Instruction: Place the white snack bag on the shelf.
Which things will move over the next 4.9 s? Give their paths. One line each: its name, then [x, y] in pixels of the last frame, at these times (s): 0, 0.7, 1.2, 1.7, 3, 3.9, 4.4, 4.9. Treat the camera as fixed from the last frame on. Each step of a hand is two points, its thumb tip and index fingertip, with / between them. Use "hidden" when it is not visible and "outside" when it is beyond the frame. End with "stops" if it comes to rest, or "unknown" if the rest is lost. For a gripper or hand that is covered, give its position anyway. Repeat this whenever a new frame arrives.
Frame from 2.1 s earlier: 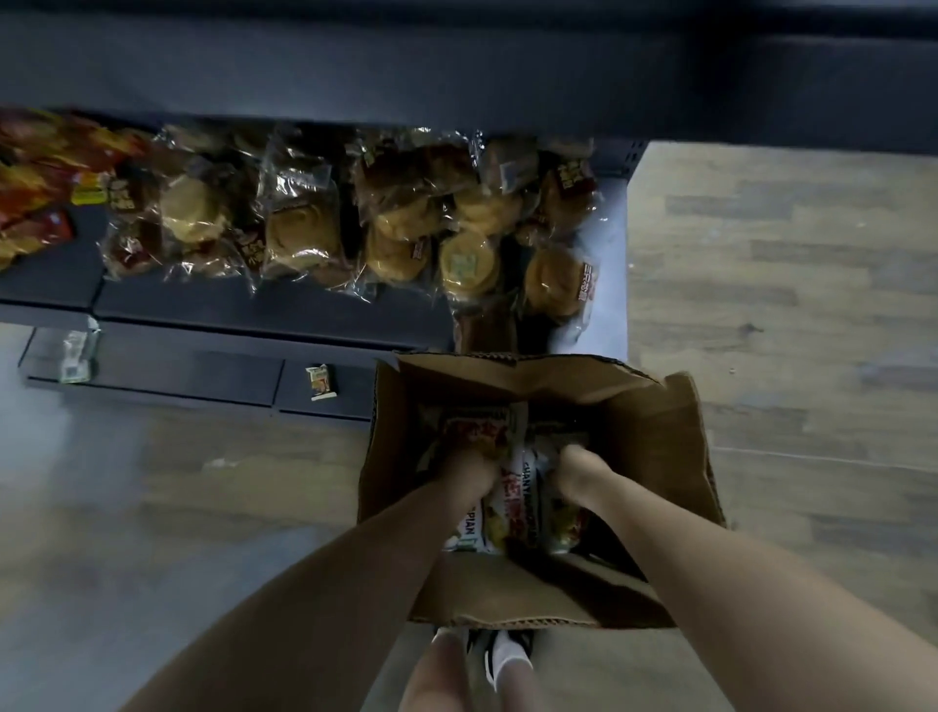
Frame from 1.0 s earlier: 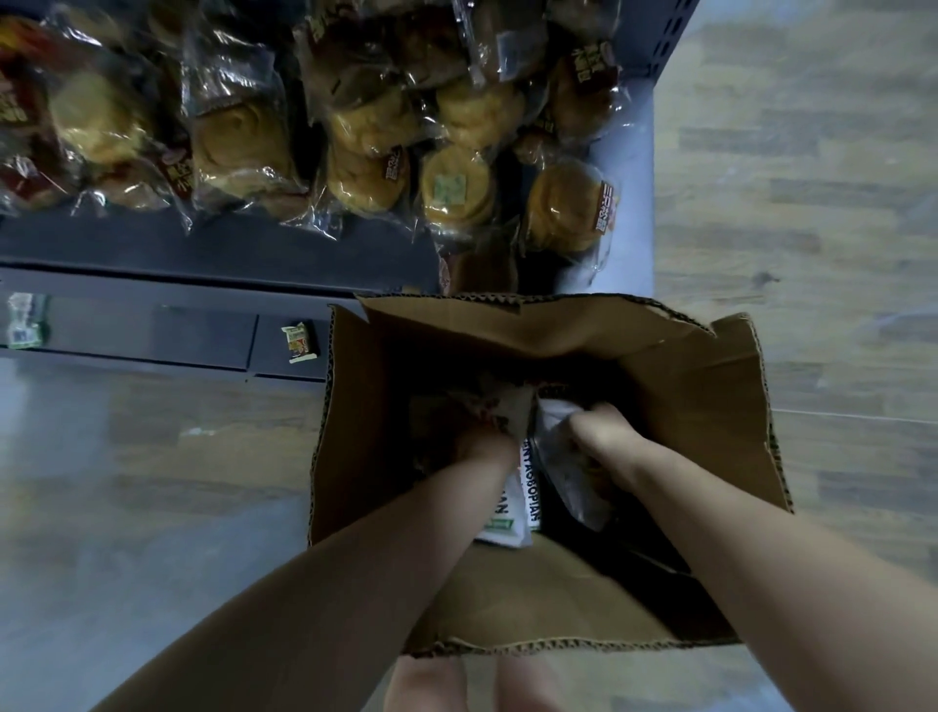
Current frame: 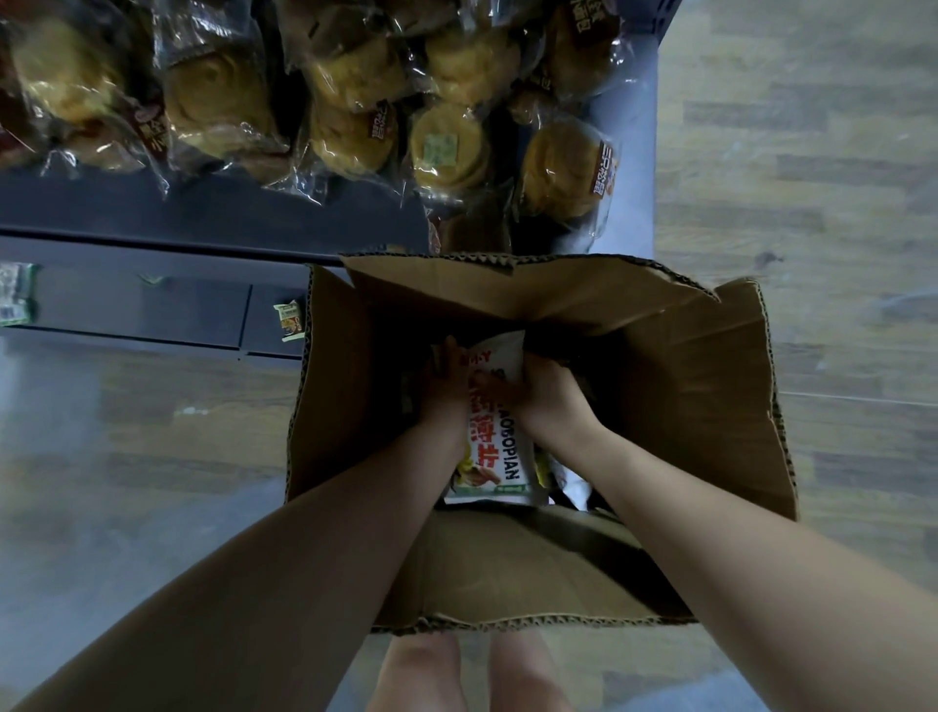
white snack bag: [492, 426] [476, 430] [497, 438] [490, 458] hidden hidden hidden hidden
white snack bag: [564, 467] [549, 440] [554, 429] [539, 499] hidden hidden hidden hidden
left hand: [448, 335]/[431, 340] [508, 389]/[442, 374] [469, 382]/[492, 385] [467, 320]/[503, 350] unknown
right hand: [476, 368]/[488, 368] [547, 431]/[547, 426] [559, 415]/[566, 417] [460, 397]/[469, 363] unknown

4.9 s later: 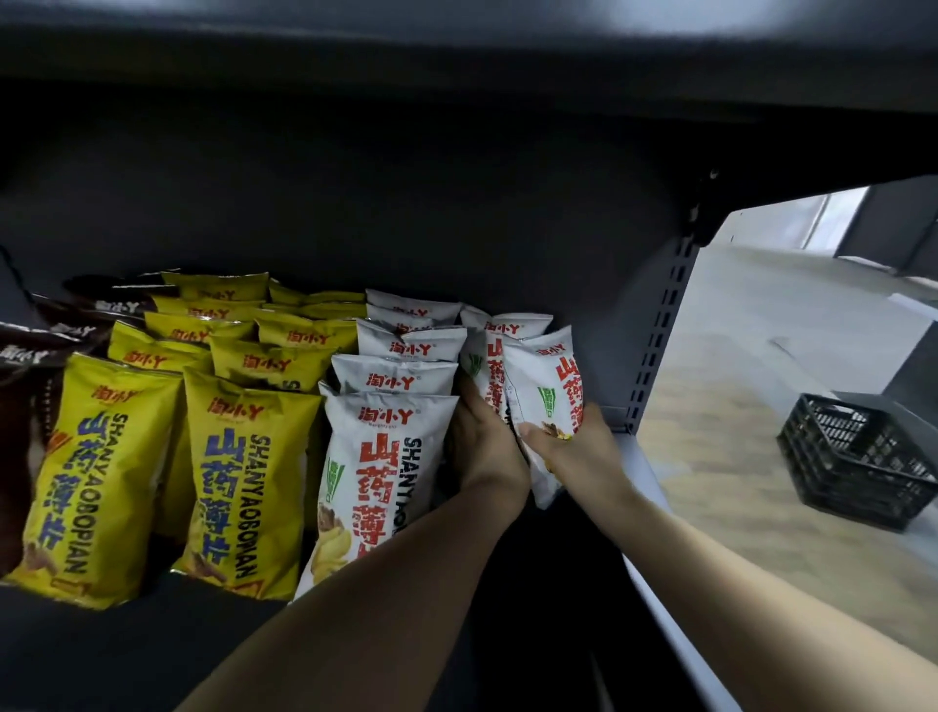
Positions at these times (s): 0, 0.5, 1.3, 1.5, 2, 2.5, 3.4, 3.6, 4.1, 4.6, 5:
white snack bag: [494, 370] [490, 311] stops
white snack bag: [545, 408] [557, 393] [506, 389] [509, 384] [506, 388] [496, 377] [497, 393] stops
left hand: [504, 426]/[458, 376] [576, 460]/[514, 386] [540, 444]/[463, 387] [541, 454]/[457, 393] [565, 498]/[476, 412] [528, 486]/[487, 400] [428, 530]/[338, 422] [393, 544]/[330, 444] [255, 505]/[231, 428] [238, 558]/[226, 450] [257, 563]/[257, 453]
right hand: [515, 424]/[548, 410] [514, 396]/[537, 387] [482, 332]/[519, 350] [493, 327]/[531, 342] [480, 392]/[496, 333] [489, 375]/[499, 331] [347, 489]/[366, 391] [356, 489]/[372, 393] [261, 589]/[251, 435] [283, 616]/[282, 498] [344, 587]/[318, 500]

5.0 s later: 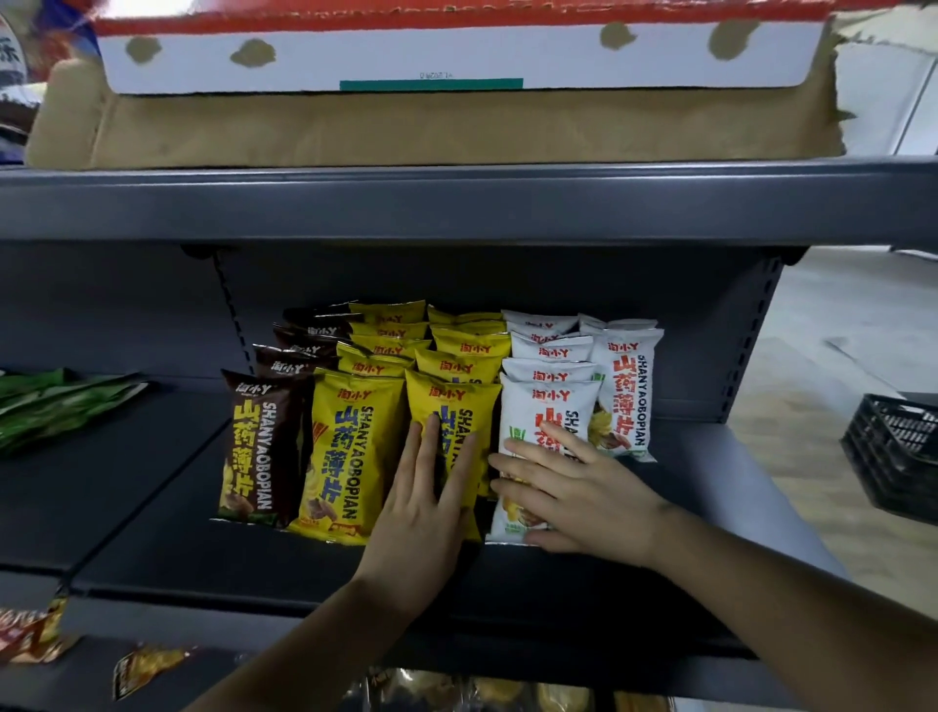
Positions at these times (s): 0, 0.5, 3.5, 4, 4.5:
left hand: [459, 519]/[463, 435] [532, 618]/[535, 534] outside outside outside
right hand: [528, 537]/[500, 472] [571, 569]/[563, 542] outside outside outside

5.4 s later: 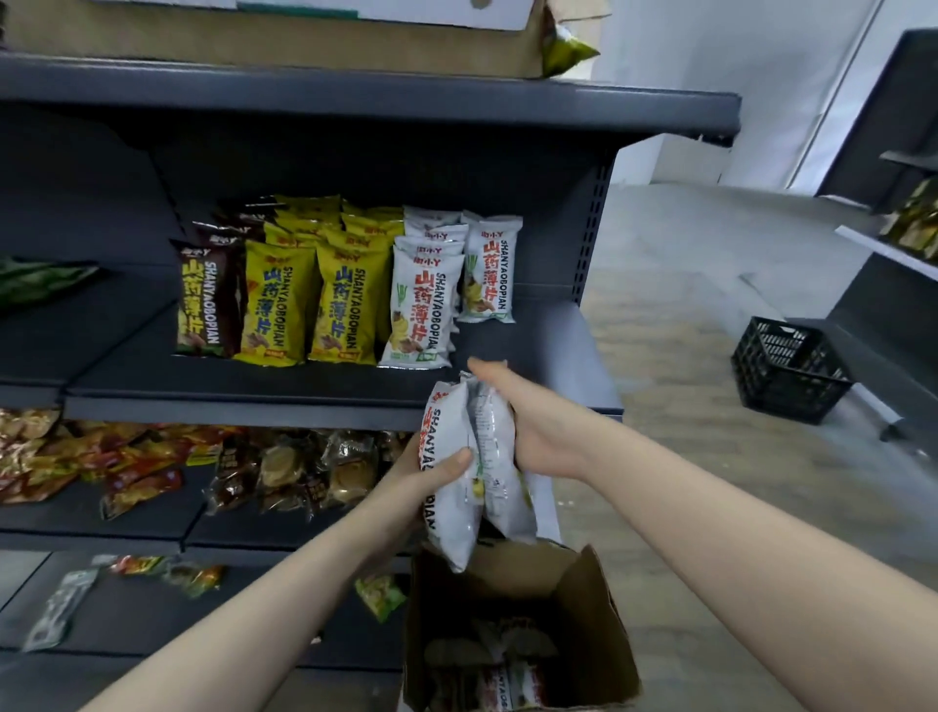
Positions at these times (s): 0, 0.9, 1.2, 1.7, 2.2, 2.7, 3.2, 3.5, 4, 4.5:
white snack bag: [448, 473] [499, 302] [511, 293] [494, 276] [483, 280] [496, 275] [493, 278] [492, 242] stops
white snack bag: [500, 462] [539, 323] [545, 300] [546, 284] [523, 278] [544, 279] [540, 285] [535, 277] [504, 296] [501, 282]
left hand: [478, 453]/[471, 420] [515, 305]/[511, 268] [543, 324]/[496, 260] [511, 307]/[477, 290] [511, 314]/[459, 294] [508, 296]/[494, 254] [512, 290]/[499, 252] [544, 320]/[524, 258] [489, 312]/[485, 263] [517, 320]/[482, 261]
right hand: [451, 366]/[446, 394] [511, 287]/[501, 290] [520, 269]/[520, 266] [530, 254]/[551, 248] [496, 248]/[526, 246] [530, 242]/[550, 249] [527, 247]/[546, 257] [511, 248]/[534, 254] [495, 271]/[503, 270] [491, 269]/[507, 257]

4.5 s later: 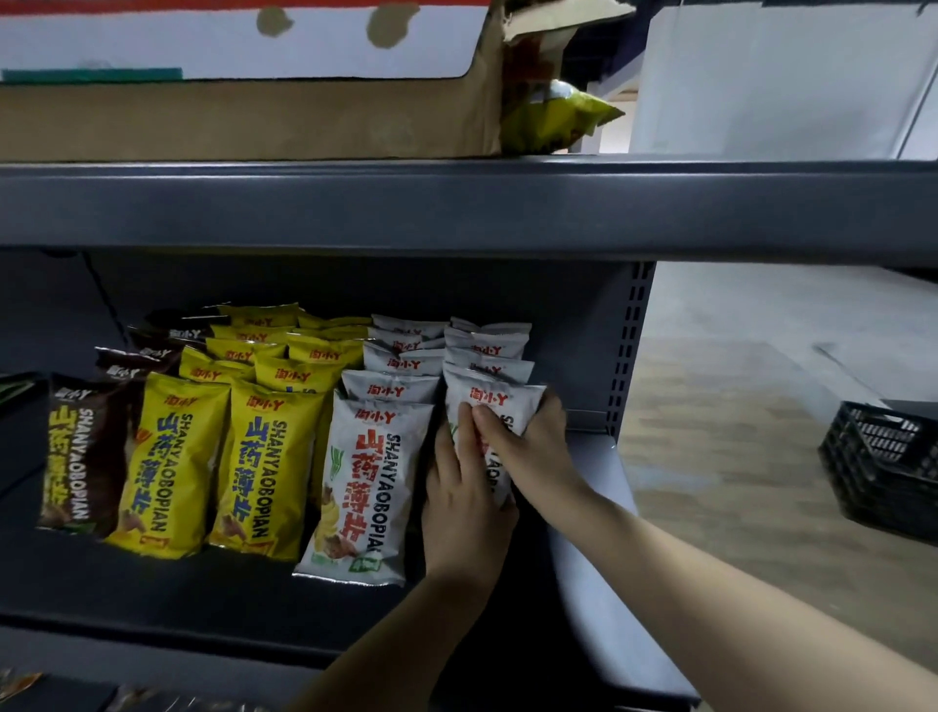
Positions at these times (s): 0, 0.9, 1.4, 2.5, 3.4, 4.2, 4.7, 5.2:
white snack bag: [492, 433] [480, 432] [480, 452] [482, 450] [463, 467] [470, 451] [465, 461] [458, 543]
white snack bag: [365, 489] [365, 489] [361, 485] [367, 454] [360, 464] [356, 463] [340, 482] [341, 547]
left hand: [518, 486]/[463, 402] [501, 490]/[433, 407] [399, 541]/[372, 463] [416, 537]/[331, 448] [416, 525]/[324, 448] [412, 516]/[324, 449] [373, 543]/[322, 501] outside
right hand: [477, 412]/[502, 393] [453, 438]/[463, 424] [461, 484]/[477, 458] [352, 435]/[390, 380] [438, 435]/[452, 383] [437, 492]/[502, 444] [470, 482]/[533, 458] outside

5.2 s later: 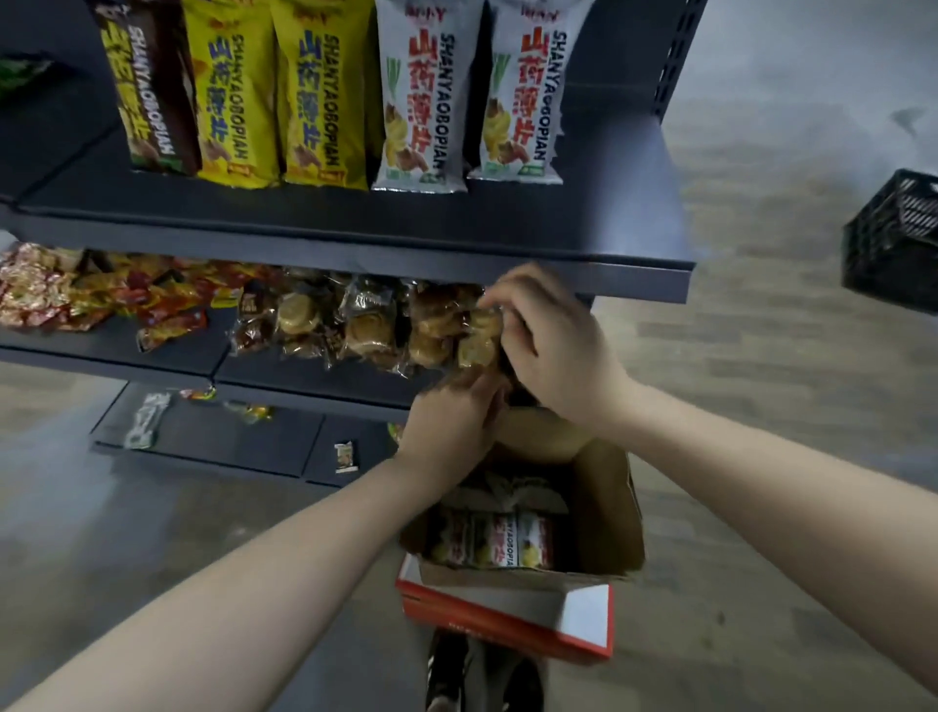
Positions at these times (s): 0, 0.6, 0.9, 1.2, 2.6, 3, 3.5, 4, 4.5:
white snack bag: hidden hidden hidden [475, 543] [483, 536] [485, 523] [487, 505] [490, 483] [487, 426]
white snack bag: hidden hidden hidden [532, 531] [543, 536] [538, 531] [531, 525] [526, 471] [535, 408]
left hand: [498, 395]/[491, 397] [494, 515]/[487, 504] unknown
right hand: [511, 312]/[487, 302] [529, 503]/[527, 508] [524, 496]/[526, 493] [530, 501]/[540, 463] [528, 509]/[544, 499] unknown

